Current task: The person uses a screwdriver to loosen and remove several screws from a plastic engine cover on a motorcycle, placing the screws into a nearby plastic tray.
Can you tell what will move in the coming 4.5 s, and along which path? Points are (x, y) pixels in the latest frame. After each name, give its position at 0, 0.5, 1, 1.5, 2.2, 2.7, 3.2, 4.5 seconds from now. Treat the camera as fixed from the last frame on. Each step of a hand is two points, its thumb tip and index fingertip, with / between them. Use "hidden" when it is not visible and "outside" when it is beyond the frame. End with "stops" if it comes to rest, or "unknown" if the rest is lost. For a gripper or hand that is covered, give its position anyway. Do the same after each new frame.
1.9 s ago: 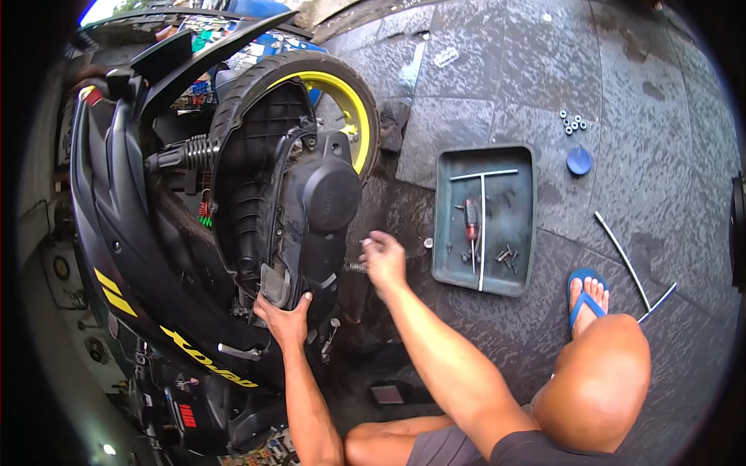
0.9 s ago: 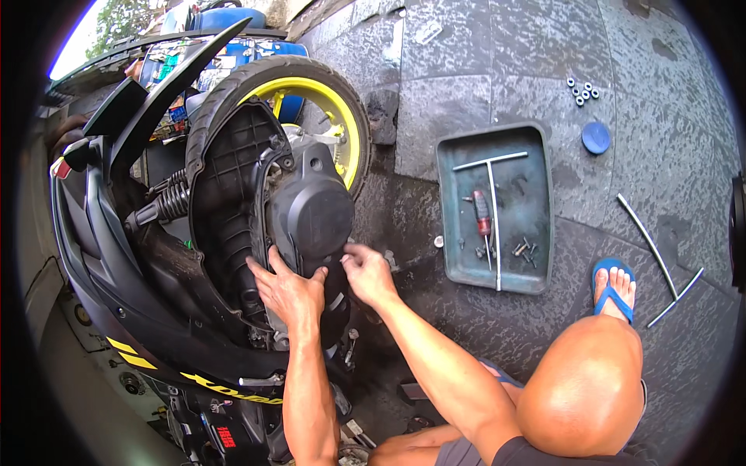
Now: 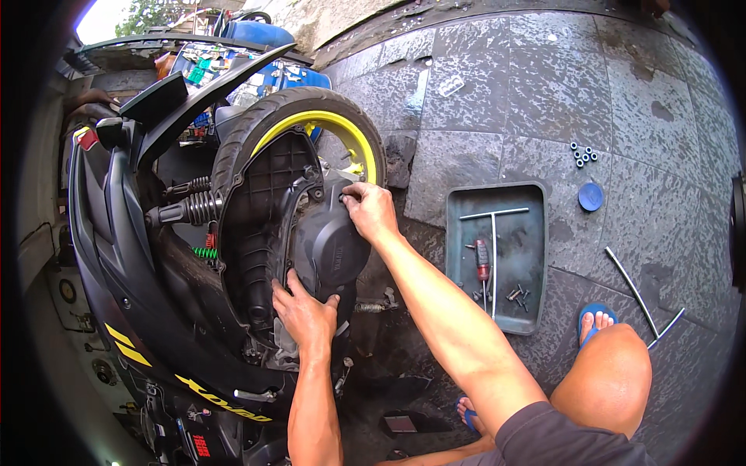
red and black screwdriver: (484, 271) (484, 271) (484, 271) (484, 271) (484, 271) (484, 271) hidden (381, 223)
right hand: (347, 198)/(348, 190) (345, 199)/(348, 192) (345, 198)/(346, 191) (343, 196)/(349, 195) (346, 196)/(348, 190) (345, 196)/(349, 192) (414, 196)/(414, 192) (402, 218)/(410, 199)

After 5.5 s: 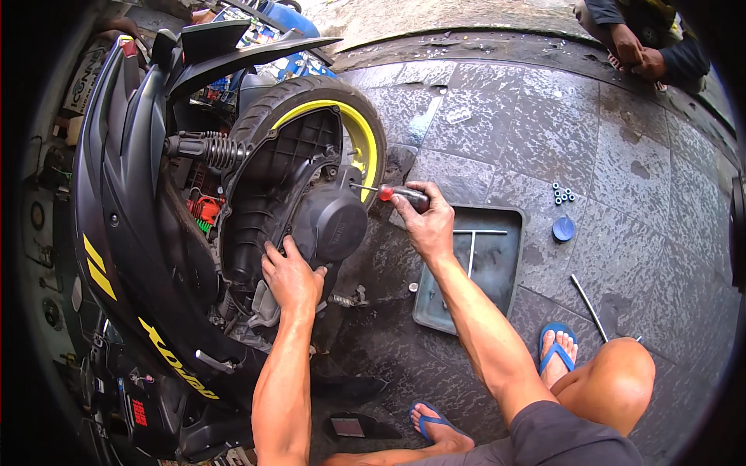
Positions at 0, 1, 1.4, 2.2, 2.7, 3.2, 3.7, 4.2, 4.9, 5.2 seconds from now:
red and black screwdriver: (388, 193) (392, 195) (391, 193) (393, 198) (396, 196) (398, 198) (400, 200) (403, 194) (406, 192) (400, 195)
right hand: (396, 196)/(409, 186) (399, 202)/(412, 190) (399, 203)/(406, 185) (399, 202)/(415, 186) (398, 200)/(406, 194) (398, 195)/(409, 198) (397, 211)/(409, 201) (393, 204)/(404, 190) (391, 192)/(409, 180) (392, 202)/(406, 188)

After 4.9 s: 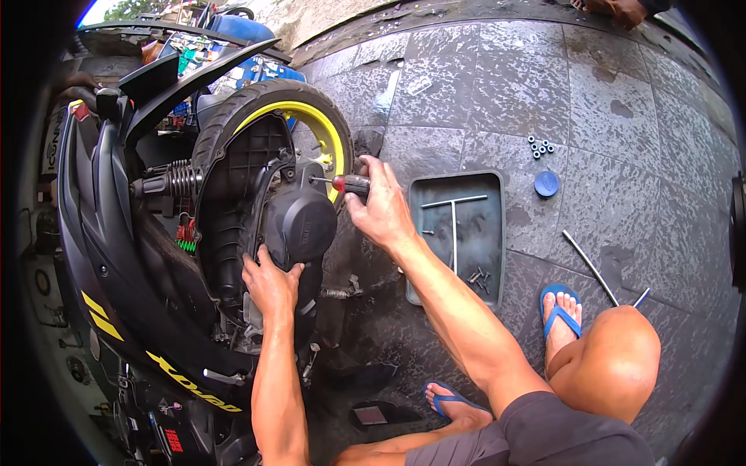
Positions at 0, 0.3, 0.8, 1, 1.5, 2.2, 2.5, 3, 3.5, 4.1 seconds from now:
right hand: (344, 182)/(363, 165) (350, 191)/(363, 173) (348, 193)/(360, 180) (343, 194)/(353, 180) (351, 189)/(360, 179) (351, 184)/(368, 169) (357, 189)/(373, 175) (349, 186)/(365, 187) (353, 184)/(370, 174) (345, 189)/(366, 174)

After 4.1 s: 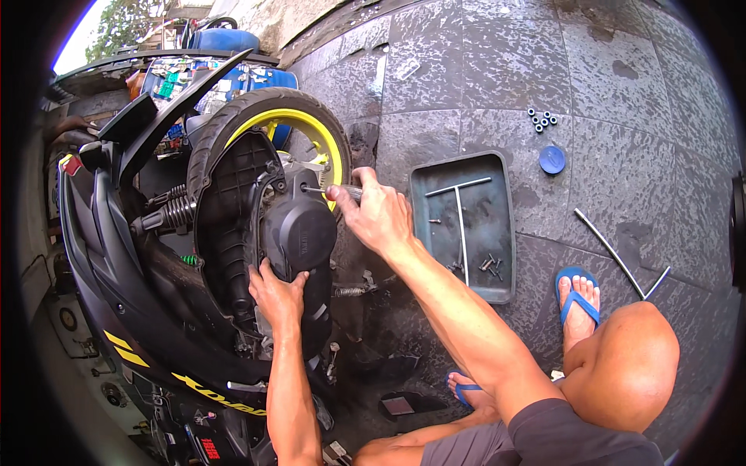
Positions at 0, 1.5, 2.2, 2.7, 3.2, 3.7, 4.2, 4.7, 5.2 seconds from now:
red and black screwdriver: (335, 193) (351, 192) (345, 189) (355, 177) (347, 175) (344, 188) (344, 188) (339, 189) (338, 190)
left hand: (303, 276)/(264, 260) (314, 270)/(272, 261) (316, 267)/(277, 261) (315, 260)/(278, 255) (312, 256)/(278, 254) (314, 271)/(277, 262) stops
right hand: (338, 194)/(359, 175) (364, 193)/(373, 169) (357, 186)/(363, 164) (363, 170)/(373, 165) (366, 186)/(350, 160) (356, 196)/(353, 172) (343, 192)/(361, 184) (346, 199)/(348, 173) (353, 195)/(346, 176)

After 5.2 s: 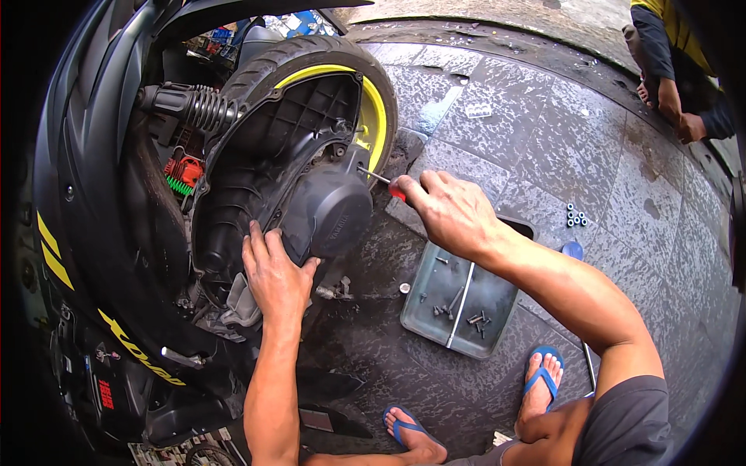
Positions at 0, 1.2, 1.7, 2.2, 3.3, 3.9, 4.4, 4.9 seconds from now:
right hand: (414, 204)/(415, 181) (399, 184)/(403, 190) (414, 177)/(408, 191) (418, 182)/(412, 192) (418, 203)/(417, 176) (410, 207)/(410, 191) (408, 204)/(410, 190) (408, 191)/(405, 202)

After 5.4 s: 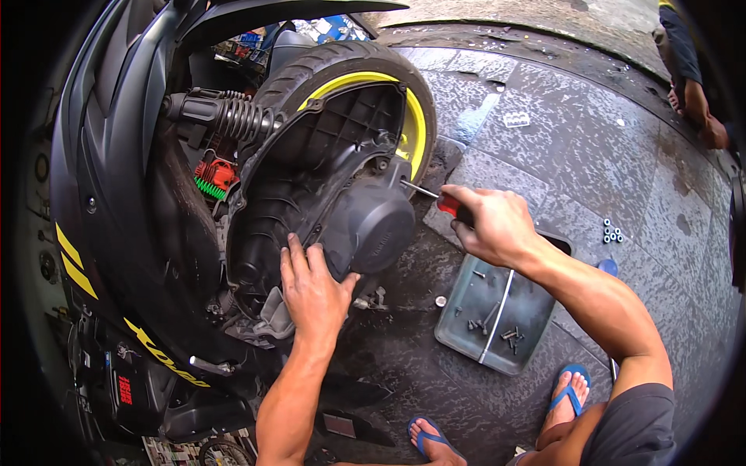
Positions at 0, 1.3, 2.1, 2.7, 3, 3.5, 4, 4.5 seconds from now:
red and black screwdriver: (449, 204) (382, 291) (387, 291) (400, 277) (417, 285) (354, 366) (349, 370) (360, 363)
small metal screw: (479, 274) (479, 274) hidden hidden hidden (319, 328) (320, 327) hidden
left hand: (350, 276)/(318, 245) (341, 263)/(314, 232) (470, 306)/(468, 305) (315, 342)/(323, 339) (316, 334)/(322, 331) (308, 324)/(319, 313) (308, 323)/(319, 311) (304, 325)/(316, 335)
right hand: (458, 218)/(447, 190) (389, 308)/(394, 295) (389, 306)/(402, 289) (401, 291)/(416, 273) (416, 305)/(429, 282) (360, 386)/(360, 355) (356, 388)/(352, 359) (364, 382)/(365, 351)

